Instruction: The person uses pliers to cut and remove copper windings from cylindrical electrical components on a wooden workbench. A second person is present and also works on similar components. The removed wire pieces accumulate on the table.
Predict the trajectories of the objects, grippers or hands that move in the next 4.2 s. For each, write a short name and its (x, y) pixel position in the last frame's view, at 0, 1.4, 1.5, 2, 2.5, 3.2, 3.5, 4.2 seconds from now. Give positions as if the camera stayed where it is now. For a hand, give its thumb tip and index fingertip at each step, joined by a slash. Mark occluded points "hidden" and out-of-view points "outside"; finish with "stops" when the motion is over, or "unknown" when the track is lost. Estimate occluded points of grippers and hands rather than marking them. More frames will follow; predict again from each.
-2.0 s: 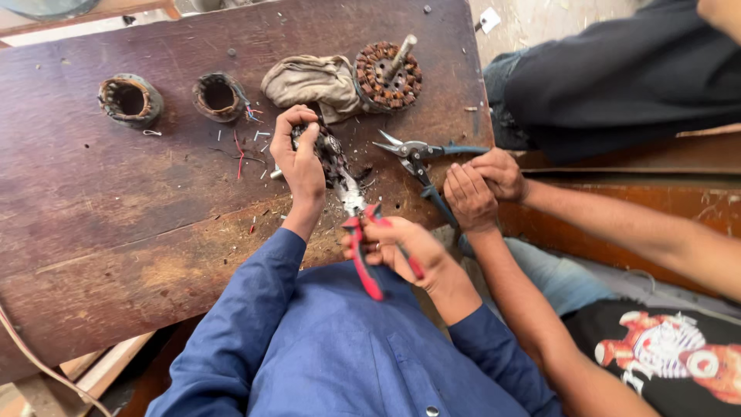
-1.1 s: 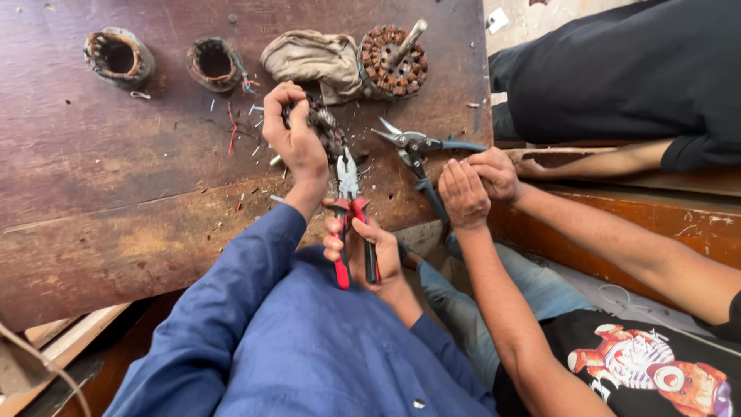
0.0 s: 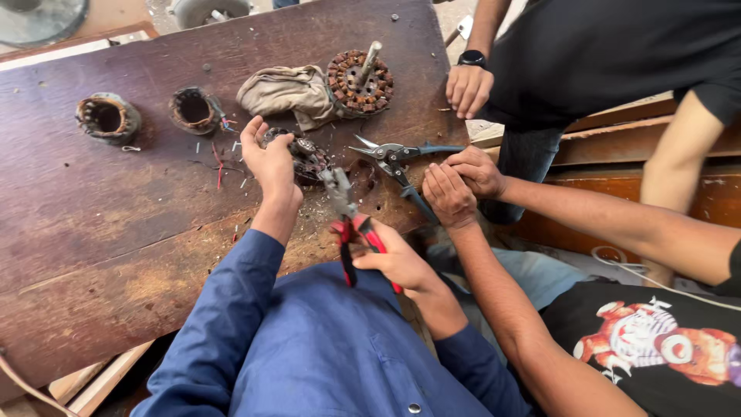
red and black handled pliers: (354, 227) (353, 226) (353, 219) (356, 225) (351, 219) (349, 214) (378, 194) (362, 216)
dark disc-shaped stator with burnt windings: (300, 158) (306, 151) (305, 150) (305, 151) (308, 158) (313, 148) (323, 155) (316, 146)
left hand: (291, 137)/(264, 119) (303, 141)/(289, 119) (306, 142)/(294, 122) (304, 143)/(292, 122) (312, 155)/(308, 133) (301, 137)/(289, 121) (313, 144)/(302, 131) (305, 127)/(293, 108)
right hand: (357, 263)/(340, 227) (357, 235)/(341, 222) (358, 227)/(336, 223) (436, 189)/(443, 165) (421, 203)/(431, 141) (353, 218)/(329, 209) (361, 207)/(363, 194) (362, 243)/(348, 220)

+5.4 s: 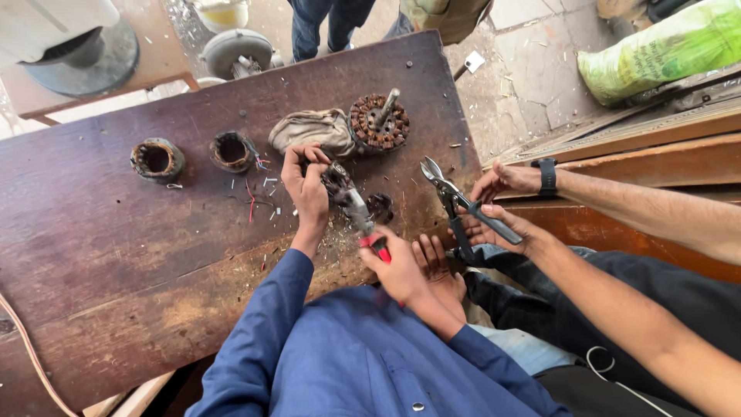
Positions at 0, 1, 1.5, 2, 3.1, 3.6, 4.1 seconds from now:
red and black handled pliers: (368, 232) (371, 253) (367, 241) (383, 226) (365, 242) (371, 232) (363, 239)
left hand: (320, 164)/(315, 159) (333, 166)/(321, 141) (333, 167)/(324, 159) (331, 165)/(322, 158) (326, 152)/(311, 144) (333, 155)/(319, 145) (334, 157)/(319, 148)
right hand: (364, 246)/(354, 237) (372, 277)/(357, 259) (358, 244)/(351, 249) (387, 240)/(387, 225) (365, 256)/(357, 248) (361, 241)/(364, 247) (370, 229)/(344, 234)

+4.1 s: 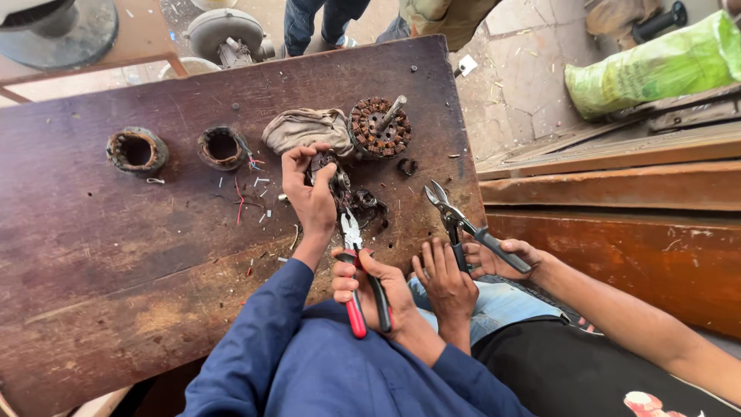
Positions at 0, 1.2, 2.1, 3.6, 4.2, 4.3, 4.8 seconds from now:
red and black handled pliers: (357, 261) (382, 256) (370, 257) (387, 253) (386, 253) (408, 256) (423, 252)
dark disc-shaped stator with burnt windings: (333, 181) (344, 197) (336, 188) (340, 196) (339, 196) (341, 196) (345, 196)
left hand: (331, 167)/(316, 156) (336, 172)/(319, 153) (333, 174)/(327, 164) (331, 178)/(325, 168) (333, 181)/(326, 169) (334, 181)/(328, 169) (339, 182)/(330, 170)
right hand: (365, 250)/(337, 254) (371, 278)/(371, 254) (377, 251)/(353, 257) (379, 266)/(380, 261) (379, 252)/(369, 251) (413, 242)/(397, 235) (410, 260)/(410, 249)

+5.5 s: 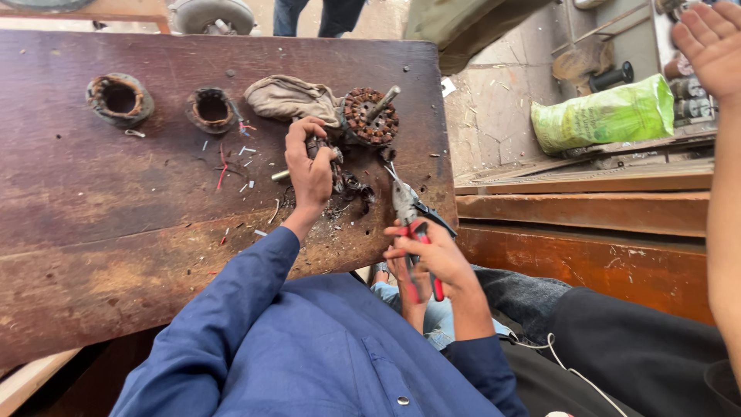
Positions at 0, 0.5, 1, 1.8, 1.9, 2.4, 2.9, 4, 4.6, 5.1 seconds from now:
red and black handled pliers: (413, 232) (366, 232) (354, 236) (344, 232) (343, 227) (340, 234) (359, 213) (357, 219) (353, 226) (357, 229)
dark disc-shaped stator with burnt windings: (330, 166) (329, 163) (328, 161) (331, 162) (332, 154) (333, 162) (338, 160) (341, 142) (345, 154) (351, 162)
left hand: (326, 150)/(318, 137) (334, 153)/(326, 135) (334, 153)/(326, 137) (340, 159)/(335, 142) (340, 155)/(336, 140) (337, 131)/(332, 113) (310, 123)/(310, 118) (335, 117)/(344, 107) (344, 114)/(351, 114) (346, 123)/(359, 117)
right hand: (403, 239)/(399, 230) (369, 258)/(352, 232) (355, 250)/(343, 235) (341, 223)/(318, 226) (350, 219)/(323, 223) (345, 220)/(323, 221) (368, 205)/(346, 202) (358, 216)/(360, 208) (352, 233)/(346, 229) (355, 228)/(341, 228)

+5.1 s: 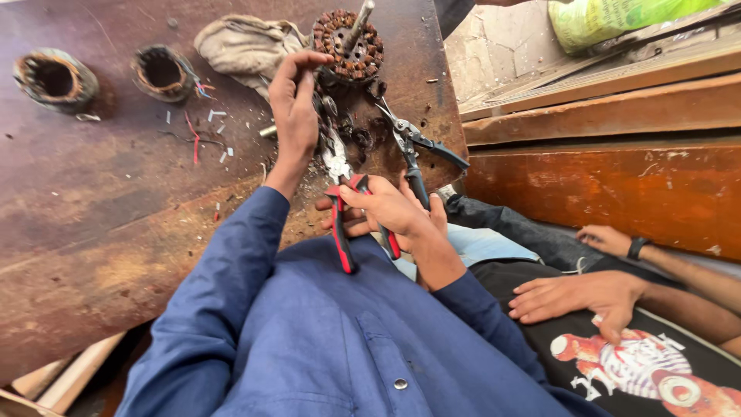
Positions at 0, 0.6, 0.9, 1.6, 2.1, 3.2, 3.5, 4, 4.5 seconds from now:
red and black handled pliers: (346, 190) (349, 204) (352, 201) (339, 189) (371, 188) (378, 160) (364, 153) (338, 195) (344, 205)
dark disc-shaped stator with burnt windings: (324, 116) (330, 127) (330, 128) (328, 109) (349, 125) (315, 95) (302, 81) (298, 129) (309, 152)
left hand: (308, 70)/(321, 60) (320, 97)/(328, 79) (320, 99)/(331, 85) (311, 73)/(326, 60) (296, 105)/(299, 107) (306, 89)/(285, 75) (298, 78)/(268, 64) (291, 82)/(274, 86) (311, 130)/(311, 105)
right hand: (343, 189)/(331, 191) (344, 211)/(332, 203) (349, 208)/(339, 204) (366, 180)/(336, 185) (390, 183)/(360, 177) (365, 179)/(374, 173) (361, 174)/(368, 142) (340, 215)/(339, 188) (346, 229)/(342, 197)

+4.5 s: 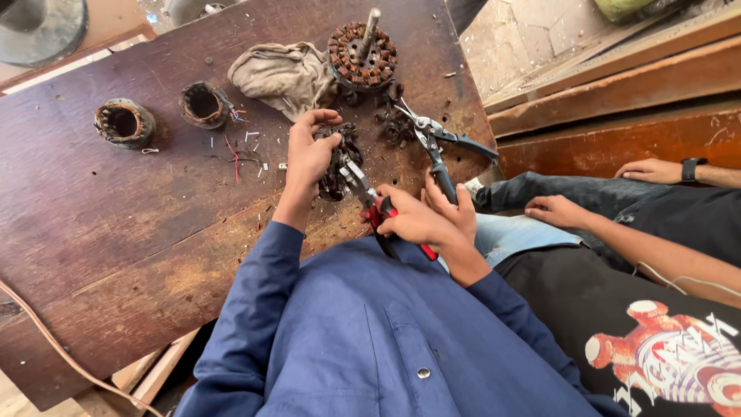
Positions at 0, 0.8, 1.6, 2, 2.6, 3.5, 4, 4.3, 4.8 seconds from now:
red and black handled pliers: (376, 208) (371, 165) (407, 148) (383, 177) (371, 193) (354, 190) (363, 204) (372, 194) (378, 182)
dark disc-shaped stator with burnt windings: (336, 161) (329, 186) (332, 170) (308, 148) (306, 131) (306, 129) (310, 139) stops
left hand: (338, 140)/(336, 116) (336, 193)/(321, 166) (329, 156)/(311, 144) (296, 114)/(289, 111) (286, 95)/(278, 83) (294, 90)/(300, 86) (293, 100)/(300, 96) (300, 101)/(307, 98) (301, 100)/(307, 96)
right hand: (379, 232)/(373, 201) (381, 180)/(372, 167) (400, 160)/(408, 143) (369, 194)/(377, 177) (371, 209)/(366, 187) (354, 210)/(350, 189) (364, 212)/(356, 211) (373, 209)/(368, 209) (366, 184)/(372, 190)

